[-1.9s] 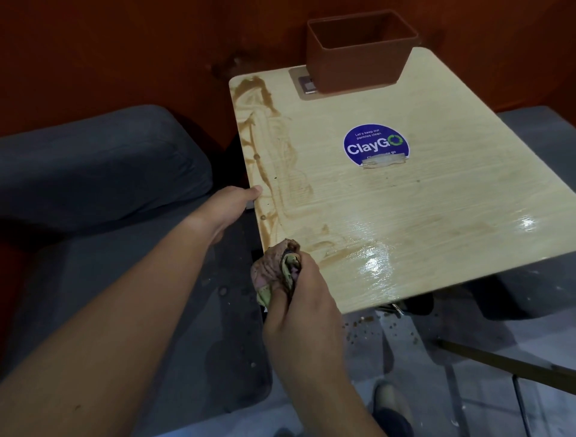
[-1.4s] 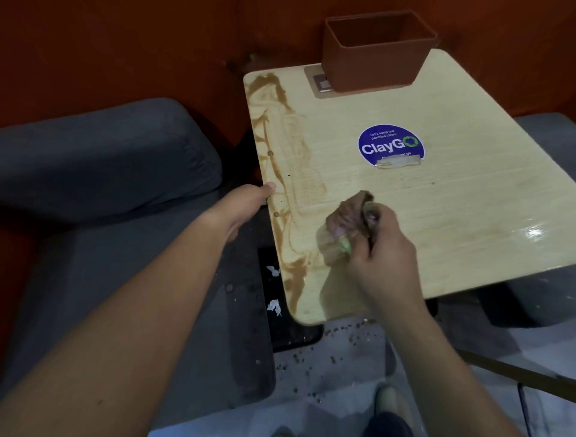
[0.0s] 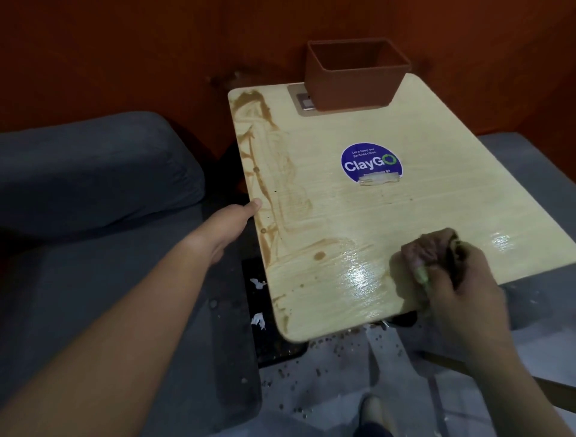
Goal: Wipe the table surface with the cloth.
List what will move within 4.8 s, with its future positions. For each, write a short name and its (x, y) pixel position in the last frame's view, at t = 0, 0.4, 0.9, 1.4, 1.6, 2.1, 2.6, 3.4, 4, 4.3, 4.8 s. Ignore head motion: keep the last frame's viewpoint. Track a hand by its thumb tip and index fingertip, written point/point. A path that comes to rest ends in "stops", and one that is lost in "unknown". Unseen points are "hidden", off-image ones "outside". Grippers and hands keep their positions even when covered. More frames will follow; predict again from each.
crumpled multicolored cleaning cloth: (431, 257) (292, 301) (348, 274) (379, 239) (341, 231) (312, 206) (309, 179) (271, 184) (270, 161) (279, 149) (239, 175)
left hand: (262, 195)/(257, 208) (259, 195)/(253, 207) (261, 195)/(253, 209) (229, 207)/(241, 219) (270, 272)/(258, 264) (291, 305)/(261, 292) (290, 303)/(247, 287) (294, 299)/(243, 274) (286, 236)/(242, 236) (289, 236)/(251, 236) (293, 238)/(263, 230)
right hand: (430, 269)/(438, 250) (301, 300)/(293, 282) (357, 289)/(357, 264) (379, 242)/(400, 203) (342, 242)/(337, 206) (320, 207)/(310, 183) (317, 172)/(310, 147) (281, 183)/(267, 163) (278, 162)/(266, 141) (286, 143)/(276, 122) (250, 168)/(236, 144)

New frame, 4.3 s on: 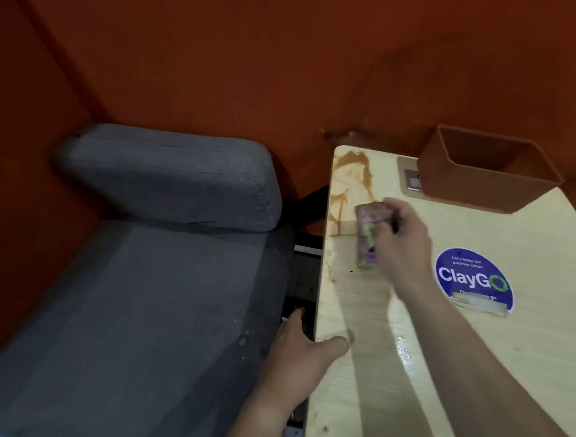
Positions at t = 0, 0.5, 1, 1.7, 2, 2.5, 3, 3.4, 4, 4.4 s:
crumpled multicolored cleaning cloth: (373, 229) (322, 243) (334, 215) (354, 200) (378, 204) (388, 204) (378, 221) (369, 237) (339, 210) (367, 204)
left hand: (351, 334)/(308, 302) (355, 336)/(322, 303) (355, 291)/(324, 275) (354, 298)/(311, 273) (354, 295)/(310, 270) (352, 297)/(316, 272) (357, 295)/(319, 271) (351, 300)/(319, 275) (352, 303)/(334, 279) (359, 264)/(308, 235)
right hand: (382, 227)/(380, 201) (336, 240)/(331, 211) (346, 220)/(336, 195) (360, 200)/(361, 174) (383, 203)/(372, 190) (399, 179)/(400, 157) (391, 259)/(374, 228) (363, 242)/(362, 220) (331, 221)/(336, 193) (376, 188)/(378, 163)

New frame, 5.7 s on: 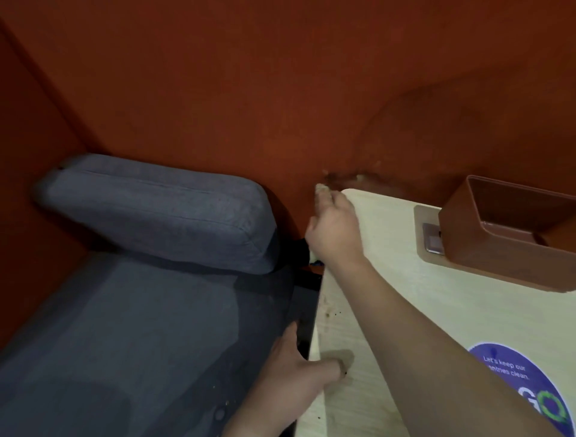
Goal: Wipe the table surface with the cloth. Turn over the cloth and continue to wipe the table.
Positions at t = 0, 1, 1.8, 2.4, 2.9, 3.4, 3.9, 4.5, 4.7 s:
crumpled multicolored cleaning cloth: (318, 221) (343, 273) outside outside hidden outside hidden hidden hidden
left hand: (345, 365)/(311, 313) (253, 314)/(269, 312) (254, 375)/(314, 386) outside outside outside unknown
right hand: (319, 219)/(324, 190) (350, 275)/(331, 244) outside outside unknown

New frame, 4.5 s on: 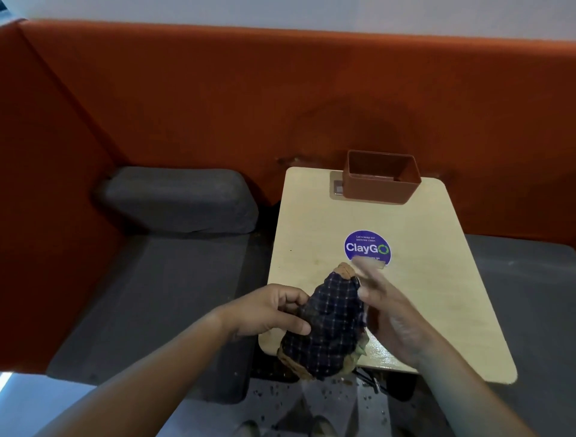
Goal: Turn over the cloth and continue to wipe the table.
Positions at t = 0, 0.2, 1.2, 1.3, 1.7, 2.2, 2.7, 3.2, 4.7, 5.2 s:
crumpled multicolored cleaning cloth: (328, 324) (317, 311) (290, 166) (291, 168) (286, 190) (289, 177) (283, 204) (276, 255) (285, 304) (276, 322)
left hand: (307, 329)/(315, 315) (305, 316)/(308, 301) (273, 258)/(264, 254) (273, 257)/(265, 254) (275, 260)/(269, 256) (275, 258)/(270, 257) (274, 258)/(272, 257) (247, 235)/(259, 238) (285, 243)/(281, 246) (290, 248)/(279, 246)
right hand: (351, 297)/(343, 265) (324, 326)/(320, 292) (303, 174)/(293, 161) (303, 179)/(293, 167) (305, 194)/(285, 188) (284, 186)/(293, 176) (289, 210)/(285, 197) (279, 259)/(271, 248) (289, 316)/(286, 300) (260, 345)/(261, 317)

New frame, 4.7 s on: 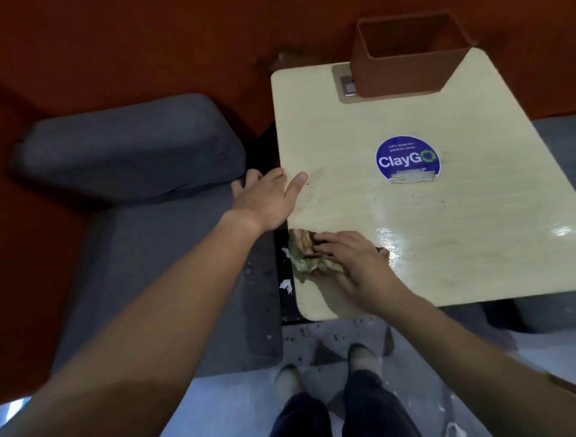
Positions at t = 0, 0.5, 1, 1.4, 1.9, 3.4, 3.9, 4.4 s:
crumpled multicolored cleaning cloth: (320, 255) (315, 280) (523, 248) (345, 271) outside outside (564, 191) (524, 187)
left hand: (303, 172)/(292, 181) (310, 178)/(288, 182) (309, 187)/(288, 184) (286, 205)/(284, 186) (286, 203)/(287, 195) (415, 199)/(385, 191) (409, 202)/(387, 194) (426, 138)/(402, 132)
right hand: (330, 269)/(320, 249) (303, 314)/(293, 279) (509, 264)/(515, 249) (329, 296)/(326, 262) outside outside (567, 208)/(565, 177) (537, 204)/(521, 174)

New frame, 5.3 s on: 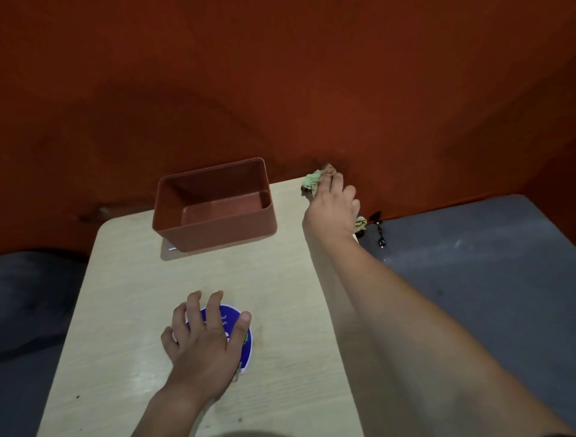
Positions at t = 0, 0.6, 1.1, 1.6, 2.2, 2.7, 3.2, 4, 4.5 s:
crumpled multicolored cleaning cloth: (324, 189) (395, 265) (345, 192) (347, 193) (349, 200) (354, 205) (362, 226) (390, 254) (399, 284)
left hand: (239, 316)/(217, 290) (243, 305)/(220, 289) (299, 258)/(293, 243) (306, 263)/(294, 247) (306, 265)/(294, 246) (306, 262)/(293, 246) (307, 261)/(294, 244) stops
right hand: (321, 204)/(334, 176) (405, 252)/(389, 264) (341, 175)/(341, 190) (341, 171)/(334, 179) (342, 186)/(342, 194) (348, 191)/(345, 197) (359, 214)/(351, 215) (385, 244)/(382, 251) (391, 271)/(386, 277)

